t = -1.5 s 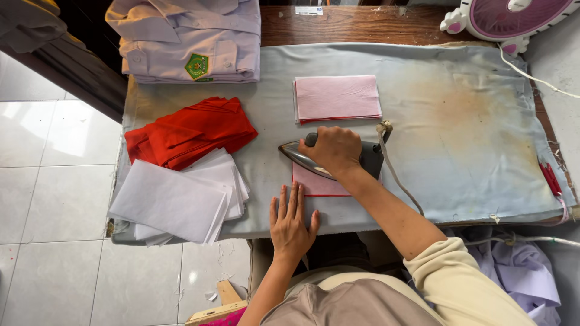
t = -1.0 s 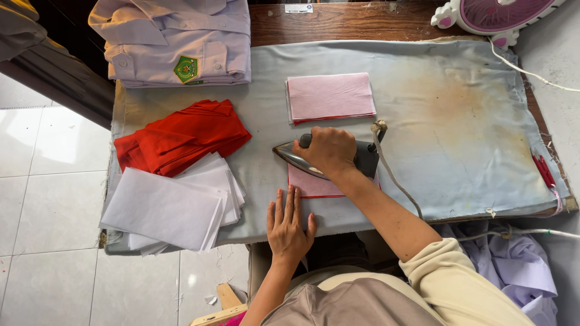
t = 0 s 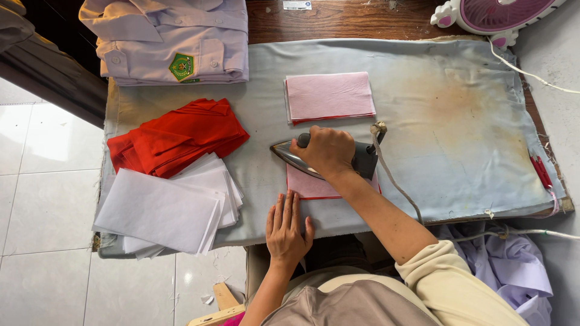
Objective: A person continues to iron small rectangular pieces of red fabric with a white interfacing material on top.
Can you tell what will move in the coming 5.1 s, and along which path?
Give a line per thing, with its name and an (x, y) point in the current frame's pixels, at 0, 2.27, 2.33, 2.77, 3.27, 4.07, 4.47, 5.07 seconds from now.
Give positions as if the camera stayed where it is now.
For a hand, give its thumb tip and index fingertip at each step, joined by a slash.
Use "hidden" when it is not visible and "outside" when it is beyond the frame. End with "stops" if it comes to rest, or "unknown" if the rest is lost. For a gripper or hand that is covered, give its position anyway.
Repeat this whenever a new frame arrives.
grey electric iron: (326, 157) (318, 176) (318, 176) (317, 177) (309, 193) (315, 200) (346, 215) (377, 185)
right hand: (294, 145)/(315, 142) (284, 171)/(305, 164) (284, 171)/(305, 164) (282, 169)/(305, 171) (275, 190)/(297, 187) (280, 199)/(303, 198) (312, 215)/(334, 211) (350, 182)/(369, 176)

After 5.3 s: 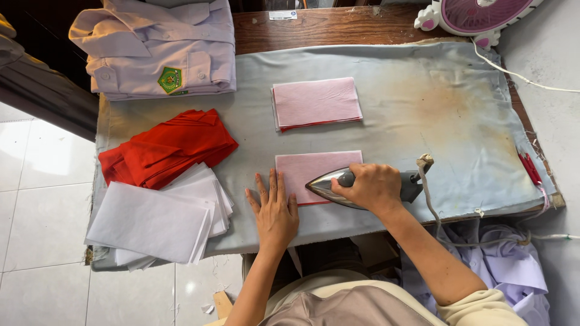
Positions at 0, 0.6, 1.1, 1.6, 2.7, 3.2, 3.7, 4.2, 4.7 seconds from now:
grey electric iron: (365, 187) (364, 186) (363, 189) (369, 194) (439, 161) (449, 163) stops
red fabric rectangle with fused white interfacing: (319, 175) (319, 175) (319, 175) (320, 174) (323, 175) (346, 190) (314, 99) stops
left hand: (292, 194)/(279, 174) (287, 177)/(274, 171) (294, 173)/(278, 167) (282, 167)/(271, 153) (299, 177)/(284, 163) (318, 201)/(317, 197) (281, 103)/(273, 91) (242, 173)/(236, 159) (174, 149)/(174, 146)
right hand: (337, 186)/(355, 180) (336, 187)/(355, 180) (337, 192)/(354, 185) (339, 198)/(359, 189) (408, 137)/(436, 139) (360, 195)/(360, 180) (345, 94)/(350, 88) (345, 112)/(354, 95) (333, 181)/(337, 165)

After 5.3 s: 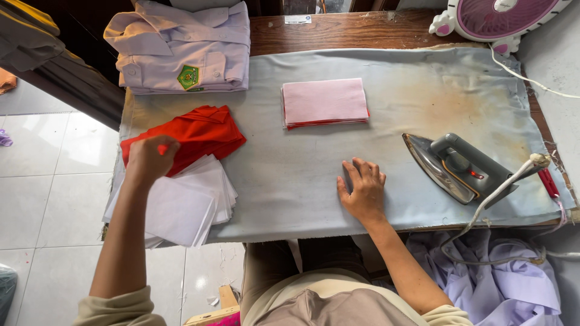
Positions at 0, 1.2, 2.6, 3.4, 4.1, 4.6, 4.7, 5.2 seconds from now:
red fabric rectangle: (172, 138) (327, 180) (317, 160) (317, 168) stops
left hand: (176, 146)/(175, 142) (296, 169)/(298, 165) (298, 176)/(291, 156) (290, 237)/(280, 222) (196, 217)/(188, 210) (200, 215)/(195, 216) (198, 213)/(194, 216) (203, 221)/(202, 218)
right hand: (340, 179)/(344, 166) (365, 167)/(357, 173) (340, 175)/(344, 162) (291, 210)/(290, 196) (284, 193)/(282, 192) stops

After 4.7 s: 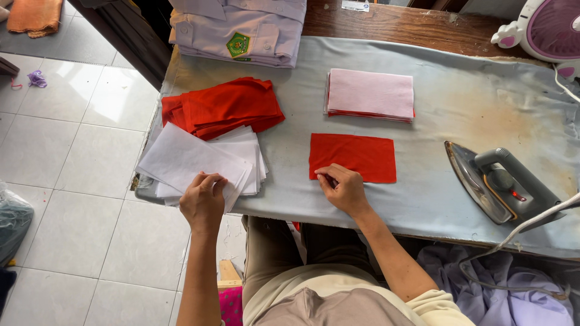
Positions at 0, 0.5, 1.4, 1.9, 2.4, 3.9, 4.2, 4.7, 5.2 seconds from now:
white interfacing sheet: (193, 165) (194, 165) (317, 171) (372, 142) (355, 156) stops
left hand: (226, 179)/(222, 181) (231, 188)/(230, 184) (278, 164)/(283, 157) (315, 145)/(333, 147) (308, 166)/(325, 161) (310, 172)/(322, 162) (341, 167)/(347, 141) (327, 179)/(329, 160) (315, 175)/(316, 171)
right hand: (319, 174)/(316, 174) (319, 176)/(316, 176) (371, 168)/(340, 151) (397, 148)/(396, 141) (394, 152)/(401, 144) (386, 138)/(397, 123) (352, 159)/(359, 137) (344, 179)/(345, 152) (346, 181)/(344, 162)

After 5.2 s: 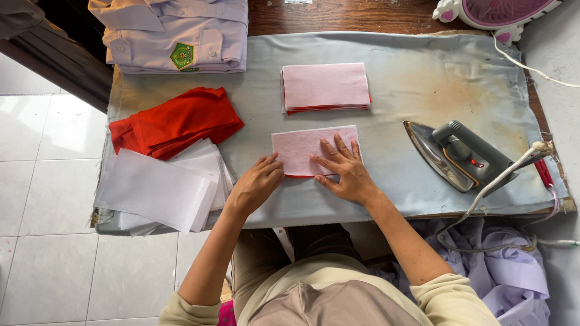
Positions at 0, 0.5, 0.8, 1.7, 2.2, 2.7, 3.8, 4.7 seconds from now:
grey electric iron: (456, 157) (456, 157) (456, 157) (456, 157) (456, 157) (459, 154) (353, 146) (354, 144)
left hand: (283, 177)/(283, 173) (278, 178)/(278, 177) (279, 178)/(278, 177) (276, 178)/(278, 179) (303, 162)/(298, 138) (292, 157)/(267, 135) (284, 144)/(273, 140) (278, 144)/(269, 138)
right hand: (315, 178)/(310, 159) (316, 176)/(311, 160) (318, 178)/(312, 160) (318, 178)/(311, 166) (321, 165)/(324, 138) (429, 120)/(454, 133) (327, 122)/(341, 125) (326, 119)/(340, 122)

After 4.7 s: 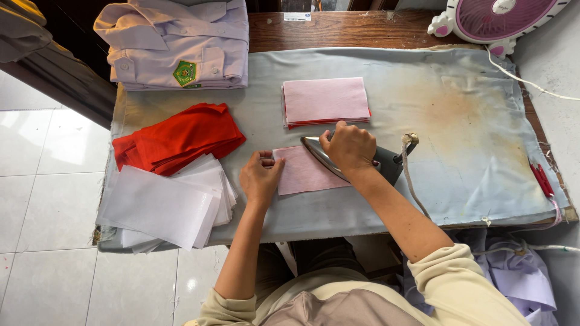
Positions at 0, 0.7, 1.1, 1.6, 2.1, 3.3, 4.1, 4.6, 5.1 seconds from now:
grey electric iron: (355, 160) (363, 164) (326, 164) (325, 162) (324, 160) (315, 173) (313, 173) (311, 175) (342, 183)
left hand: (281, 161)/(271, 155) (275, 162)/(267, 154) (262, 162)/(258, 162) (282, 186)/(276, 190) (281, 189)/(277, 193) (269, 200)/(269, 208) (267, 202)/(270, 211) (267, 203)/(268, 212) (264, 198)/(266, 206)
right hand: (328, 136)/(341, 138) (336, 139)/(353, 143) (297, 144)/(312, 145) (297, 144)/(311, 145) (297, 142)/(310, 144) (287, 158)/(299, 162) (283, 165)/(295, 165) (281, 170)/(294, 168) (314, 177)/(332, 171)

